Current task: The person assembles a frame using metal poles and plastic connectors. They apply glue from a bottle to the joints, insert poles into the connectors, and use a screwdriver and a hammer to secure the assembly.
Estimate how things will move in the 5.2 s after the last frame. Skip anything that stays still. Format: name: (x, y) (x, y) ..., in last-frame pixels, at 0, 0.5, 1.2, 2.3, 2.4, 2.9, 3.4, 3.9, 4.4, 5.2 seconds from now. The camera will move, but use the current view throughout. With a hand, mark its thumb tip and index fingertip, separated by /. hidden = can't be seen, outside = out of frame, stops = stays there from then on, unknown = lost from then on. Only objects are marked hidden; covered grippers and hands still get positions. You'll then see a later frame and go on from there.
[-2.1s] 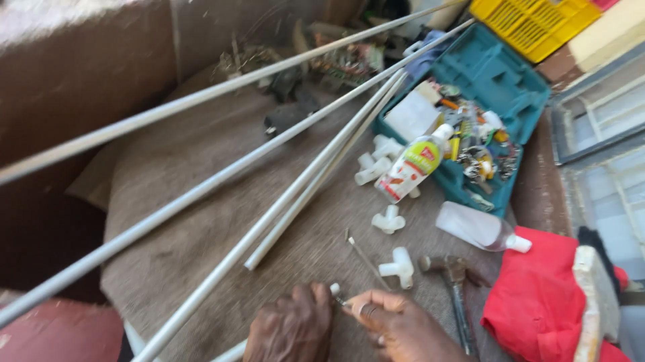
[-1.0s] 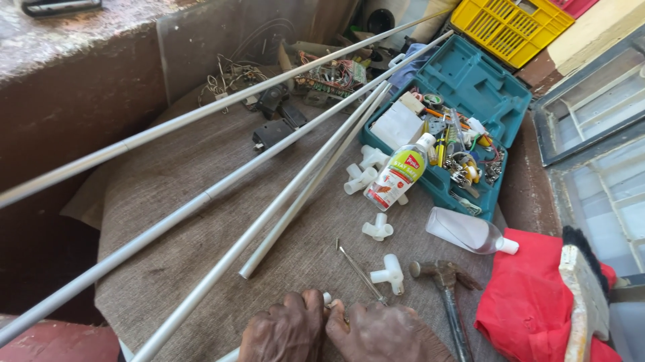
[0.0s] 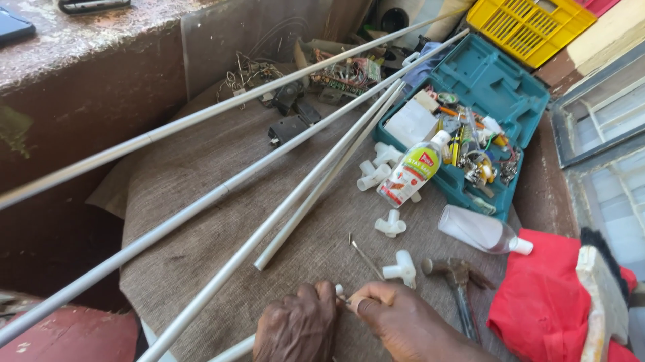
short white pole with metal end: (252, 343) (239, 346) (247, 352) (239, 349) (240, 341) (243, 341) (231, 329) (233, 327) (233, 324) (244, 332)
small yellow screwdriver with red cap: (349, 303) (370, 312) (346, 307) (366, 319) (348, 301) (352, 299) (395, 329) (366, 299) (368, 301) (395, 339)
left hand: (334, 293)/(317, 306) (334, 296)/(317, 305) (321, 298)/(316, 307) (320, 299)/(316, 307) (318, 298)/(315, 306) (318, 299)/(315, 307) (335, 307)/(313, 301) (331, 310)/(311, 308) (338, 311)/(311, 304) (342, 307)/(325, 311)
right hand: (356, 306)/(354, 314) (362, 318)/(364, 318) (354, 311)/(353, 319) (358, 325)/(352, 313) (363, 327)/(346, 299) (351, 310)/(349, 314) (377, 326)/(372, 311) (346, 300)/(341, 294) (365, 306)/(351, 290) (378, 335)/(379, 322)

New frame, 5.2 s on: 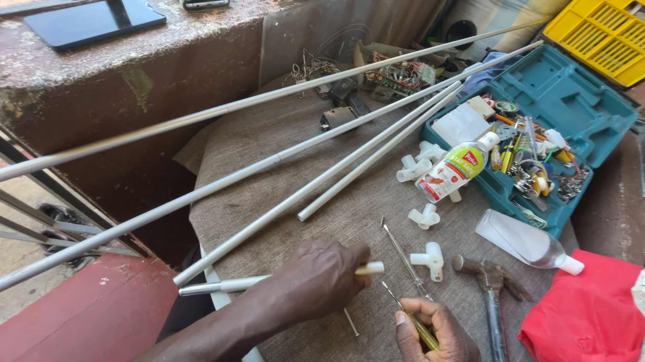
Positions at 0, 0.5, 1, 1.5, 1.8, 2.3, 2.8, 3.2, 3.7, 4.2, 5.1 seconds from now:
short white pole with metal end: (280, 281) (281, 285) (281, 289) (282, 289) (281, 290) (278, 290) (279, 298) (275, 296) (280, 299) (276, 301) (273, 270)
small yellow screwdriver with red cap: (415, 322) (396, 299) (393, 294) (391, 293) (392, 293) (386, 283) (403, 295) (386, 284) (391, 287) (387, 283) (395, 308)
left hand: (368, 279)/(353, 280) (373, 271)/(350, 274) (374, 273)/(351, 272) (375, 272)/(352, 273) (375, 270)/(351, 274) (362, 267)/(350, 276) (366, 271)/(354, 281) (363, 271)/(352, 281) (358, 274)/(354, 280) (360, 274)/(354, 282) (363, 283)/(345, 275)
right hand: (399, 314)/(402, 303) (390, 299)/(388, 282) (391, 299)/(387, 276) (392, 299)/(391, 275) (390, 300)/(388, 276) (404, 304)/(388, 277) (389, 291)/(390, 294) (390, 299)/(388, 288) (389, 285)/(388, 297) (400, 306)/(390, 287) (388, 311)/(386, 297)

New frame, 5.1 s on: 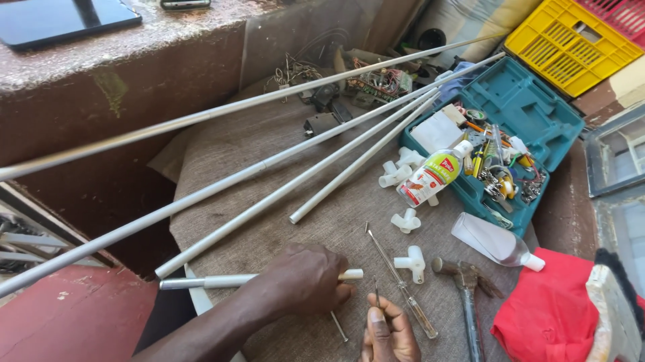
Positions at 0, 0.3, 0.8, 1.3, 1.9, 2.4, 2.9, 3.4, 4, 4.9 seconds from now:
short white pole with metal end: (260, 280) (261, 277) (268, 272) (268, 271) (268, 270) (260, 264) (258, 262) (256, 264) (260, 265) (256, 268)
small yellow screwdriver with red cap: (380, 310) (387, 293) (376, 270) (374, 279) (383, 288) (398, 291) (383, 305) (381, 296) (369, 297) (373, 296)
left hand: (351, 289)/(332, 280) (340, 302)/(329, 286) (343, 311)/(327, 301) (353, 310)/(328, 295) (339, 291)/(336, 283) (337, 285)/(328, 274) (338, 286)/(326, 274) (334, 280)/(324, 277) (336, 277)/(323, 273) (338, 280)/(323, 281)
right hand: (374, 313)/(370, 299) (367, 287)/(367, 272) (371, 273)/(358, 281) (378, 284)/(370, 262) (376, 291)/(382, 275) (388, 290)/(386, 276) (367, 298)/(368, 282) (375, 295)/(366, 277) (366, 303)/(361, 288) (371, 297)/(356, 282)

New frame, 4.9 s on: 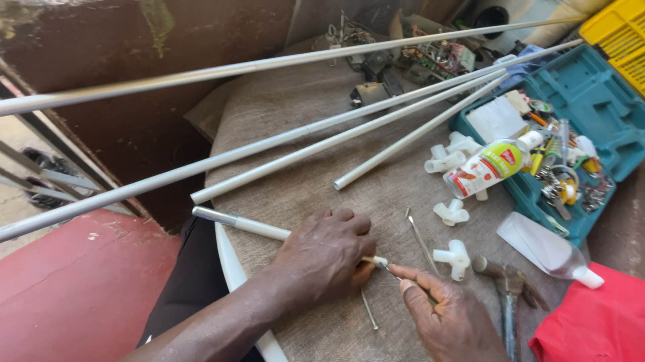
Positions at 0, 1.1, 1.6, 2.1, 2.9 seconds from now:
right hand: (406, 285)/(390, 268) (399, 265)/(400, 257) (400, 262)/(403, 265) (403, 253)/(402, 269) (401, 273)/(385, 272)

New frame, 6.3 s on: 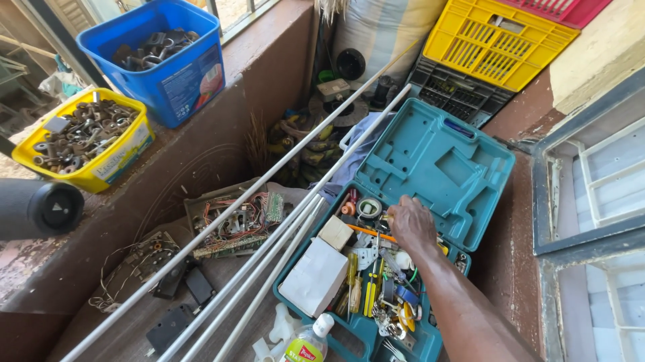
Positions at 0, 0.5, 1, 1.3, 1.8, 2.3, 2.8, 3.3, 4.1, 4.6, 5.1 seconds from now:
thin pointed metal tool: hidden (403, 296) outside outside outside outside outside outside outside outside outside
right hand: (393, 218)/(390, 215) (406, 298)/(395, 300) outside outside outside outside outside outside outside outside outside

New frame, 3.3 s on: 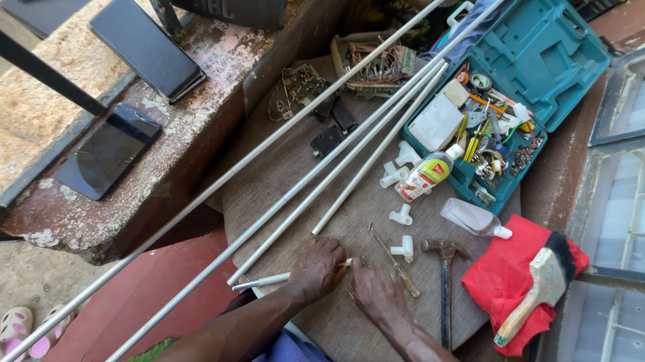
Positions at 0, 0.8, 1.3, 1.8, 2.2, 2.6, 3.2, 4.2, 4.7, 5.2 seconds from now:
right hand: (356, 279)/(356, 264) (359, 269)/(354, 272) (353, 271)/(357, 279) (357, 272)/(354, 274) (352, 277)/(352, 275) (353, 273)/(350, 270) (352, 282)/(351, 262) (356, 272)/(350, 272) stops

